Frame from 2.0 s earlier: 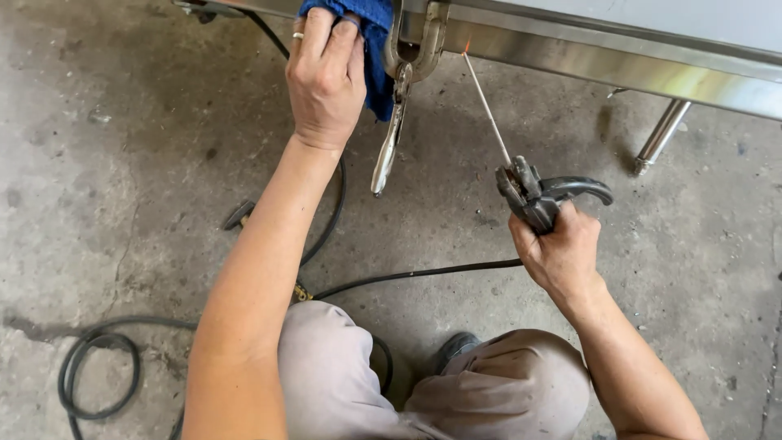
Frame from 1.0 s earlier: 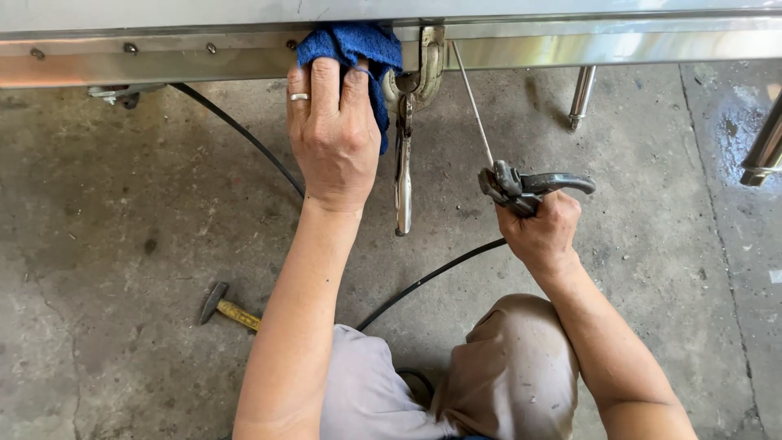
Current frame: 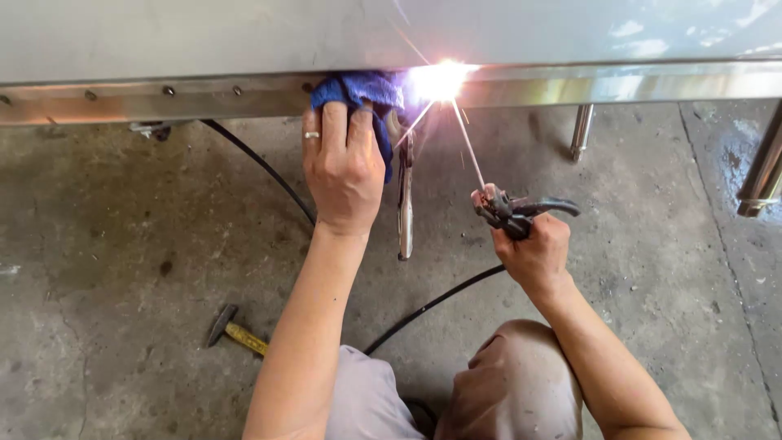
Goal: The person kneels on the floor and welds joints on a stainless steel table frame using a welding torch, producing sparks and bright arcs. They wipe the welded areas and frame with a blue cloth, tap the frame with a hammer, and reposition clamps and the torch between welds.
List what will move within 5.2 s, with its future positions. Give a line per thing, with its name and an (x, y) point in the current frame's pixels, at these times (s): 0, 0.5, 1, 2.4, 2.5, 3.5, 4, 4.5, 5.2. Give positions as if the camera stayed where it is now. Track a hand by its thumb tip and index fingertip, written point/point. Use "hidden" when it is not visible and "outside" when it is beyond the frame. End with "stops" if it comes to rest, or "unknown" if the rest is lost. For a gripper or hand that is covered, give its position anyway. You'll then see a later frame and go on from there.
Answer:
blue cloth: (364, 98) (362, 101) (366, 100) (427, 108) (430, 106) (479, 123) hidden hidden (417, 206)
black welding electrode holder with rod and cable: (507, 214) (510, 214) (522, 221) (609, 292) (604, 293) (631, 359) stops
metal locking C-clamp pliers: (406, 159) (406, 159) (406, 159) (406, 159) (406, 159) (407, 271) (409, 266) (411, 262) (383, 231)
left hand: (374, 114)/(364, 102) (368, 116)/(369, 101) (370, 120)/(370, 94) (437, 136)/(436, 110) (440, 136)/(436, 109) (444, 142)/(444, 125) unknown
right hand: (497, 219)/(508, 207) (495, 220)/(505, 205) (504, 221)/(511, 208) (590, 307)/(617, 312) (595, 309)/(624, 310) (405, 254)/(406, 254) (399, 223)/(413, 231) (400, 240)/(410, 252) (364, 252)/(372, 270)

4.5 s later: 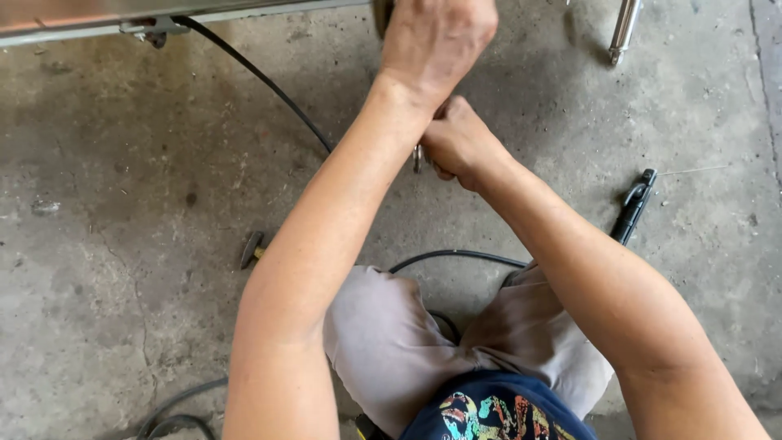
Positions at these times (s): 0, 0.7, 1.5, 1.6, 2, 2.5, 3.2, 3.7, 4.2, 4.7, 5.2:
blue cloth: hidden (427, 79) (197, 82) (164, 82) (383, 205) (491, 212) (595, 243) (588, 228) (588, 235) (581, 235) (601, 242)
metal locking C-clamp pliers: (418, 149) (392, 119) (392, 82) (388, 87) (412, 93) (553, 91) (639, 67) (643, 66) (643, 70) (634, 72) (634, 71)
left hand: outside/(452, 10) (362, 26)/(365, 6) unknown
right hand: (407, 123)/(417, 137) (367, 142)/(376, 163) (383, 138)/(398, 148) (382, 141)/(391, 142) (405, 135)/(411, 129) (532, 134)/(525, 105) (597, 112)/(575, 90) (590, 104)/(578, 82) (586, 94)/(577, 95) (587, 104)/(572, 85) (584, 104)/(570, 104)

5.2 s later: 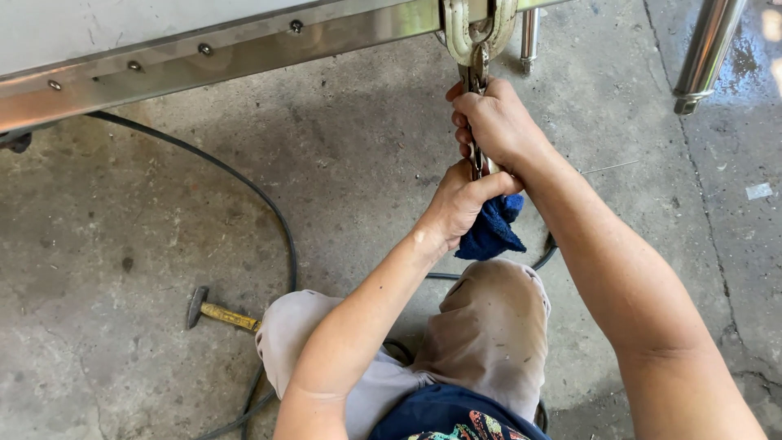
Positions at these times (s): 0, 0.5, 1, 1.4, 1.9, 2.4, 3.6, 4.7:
blue cloth: (491, 229) (492, 224) (499, 226) (460, 185) (410, 148) (310, 179) (342, 179) (347, 176)
metal locking C-clamp pliers: (477, 71) (476, 73) (502, 76) (532, 49) stops
yellow-handled hammer: (226, 317) (226, 317) (226, 317) (226, 317) (226, 317) (259, 315) (416, 114) (432, 104)
left hand: (515, 182)/(508, 186) (510, 179)/(513, 185) (513, 178)/(513, 185) (507, 138)/(484, 149) (370, 75)/(402, 94) (308, 144)/(326, 164) (319, 119)/(321, 140) (299, 117)/(321, 135)
right hand: (457, 102)/(448, 104) (458, 92)/(455, 110) (467, 87)/(471, 113) (555, 153)/(542, 160) (515, 202)/(508, 203) (285, 335)/(292, 305) (490, 106)/(488, 125) (458, 110)/(465, 128)

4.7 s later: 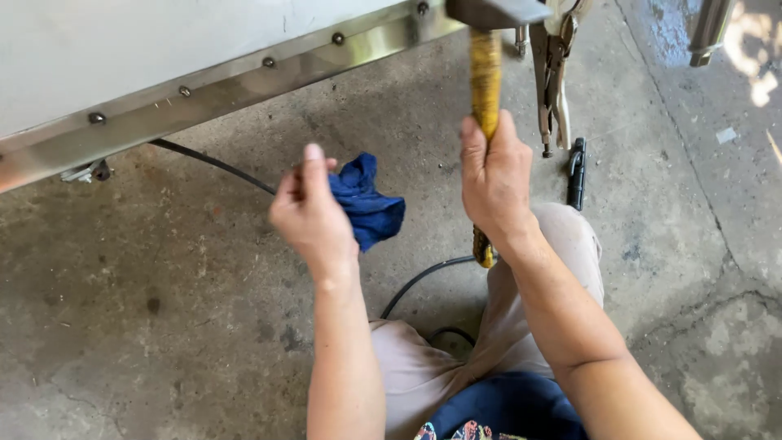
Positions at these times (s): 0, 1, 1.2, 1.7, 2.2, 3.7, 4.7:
blue cloth: (364, 203) (368, 173) (386, 183) (390, 187) (389, 186) (354, 191) (471, 234)
black welding electrode holder with rod and cable: (575, 175) (575, 175) (575, 175) (575, 175) (575, 175) (515, 178) (516, 173)
yellow-handled hammer: (486, 110) outside outside outside outside (457, 283) (457, 283)
left hand: (310, 151)/(330, 166) (338, 133)/(343, 145) (366, 141)/(368, 151) (371, 146)/(372, 152) (368, 143)/(369, 152) (328, 159)/(336, 167) (527, 211)/(499, 165)
right hand: (467, 121)/(472, 137) (570, 57)/(575, 76) (564, 55)/(576, 69) (585, 36)/(588, 57) outside/(658, 17) (507, 187)/(519, 184) (516, 201)/(532, 171)

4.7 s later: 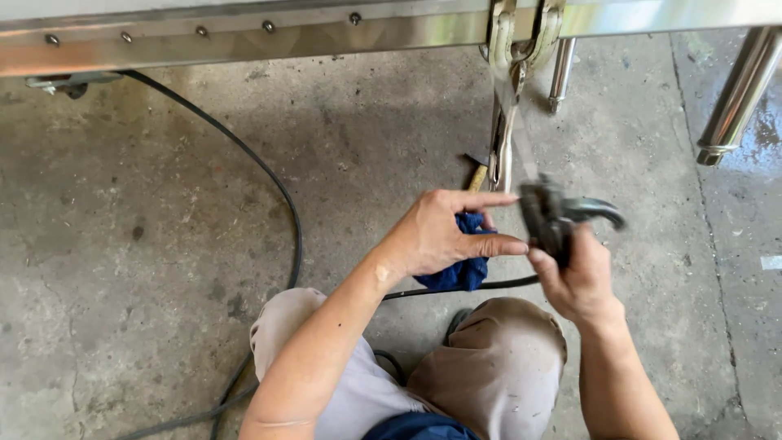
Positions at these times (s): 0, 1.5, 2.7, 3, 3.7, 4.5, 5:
blue cloth: (462, 259) (483, 262) (481, 263) (480, 264) (493, 252) stops
black welding electrode holder with rod and cable: (550, 222) (498, 180) (494, 185) (497, 184) (547, 187) (546, 190) (539, 186)
left hand: (516, 252)/(512, 205) (509, 204)/(498, 201) (503, 206)/(508, 189) (505, 208)/(507, 195) (520, 215)/(512, 191) (511, 212)/(503, 191) (518, 212)/(509, 187)
right hand: (535, 248)/(561, 224) (506, 202)/(530, 191) (500, 203)/(523, 177) (504, 204)/(525, 178) (514, 197)/(539, 185) (505, 201)/(537, 171) (513, 208)/(526, 185)

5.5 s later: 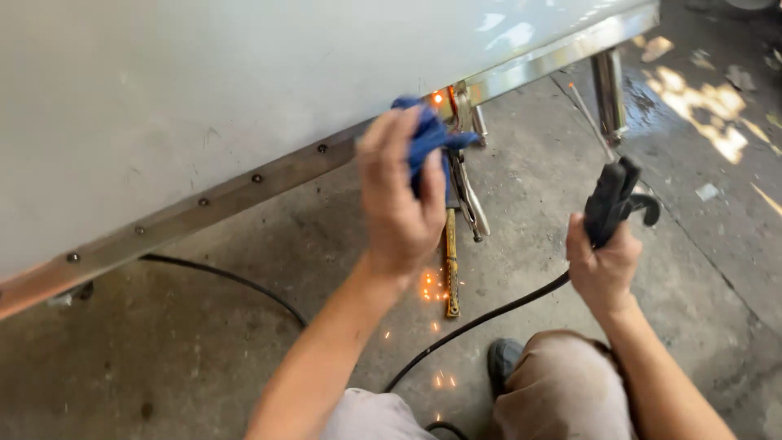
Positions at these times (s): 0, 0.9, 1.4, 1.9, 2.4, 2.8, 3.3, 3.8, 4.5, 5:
blue cloth: (428, 137) (480, 100) (471, 94) (456, 98) (474, 106) (450, 105) (470, 111) (455, 125) (454, 92) (448, 137)
black welding electrode holder with rod and cable: (613, 202) outside (675, 176) (654, 181) (605, 194) (672, 160) stops
metal locking C-clamp pliers: (461, 165) (461, 165) (461, 165) (461, 165) (461, 165) (461, 165) (461, 165) (479, 145) (486, 163) (477, 146)
left hand: (434, 147)/(414, 112) (469, 95)/(492, 63) (491, 124)/(512, 98) (473, 119)/(480, 90) (470, 120)/(478, 88) (476, 120)/(480, 105) (477, 121)/(489, 97) (451, 126)/(464, 95) (494, 105)/(505, 88) (439, 137)/(454, 110)
right hand: (576, 214)/(585, 214) (596, 178)/(610, 162) (582, 234)/(580, 223) (605, 215)/(619, 208) (582, 231)/(593, 219) (607, 195)/(601, 188) (514, 195)/(489, 181) (501, 207)/(483, 192) (492, 206)/(498, 204) (494, 210)/(499, 207)

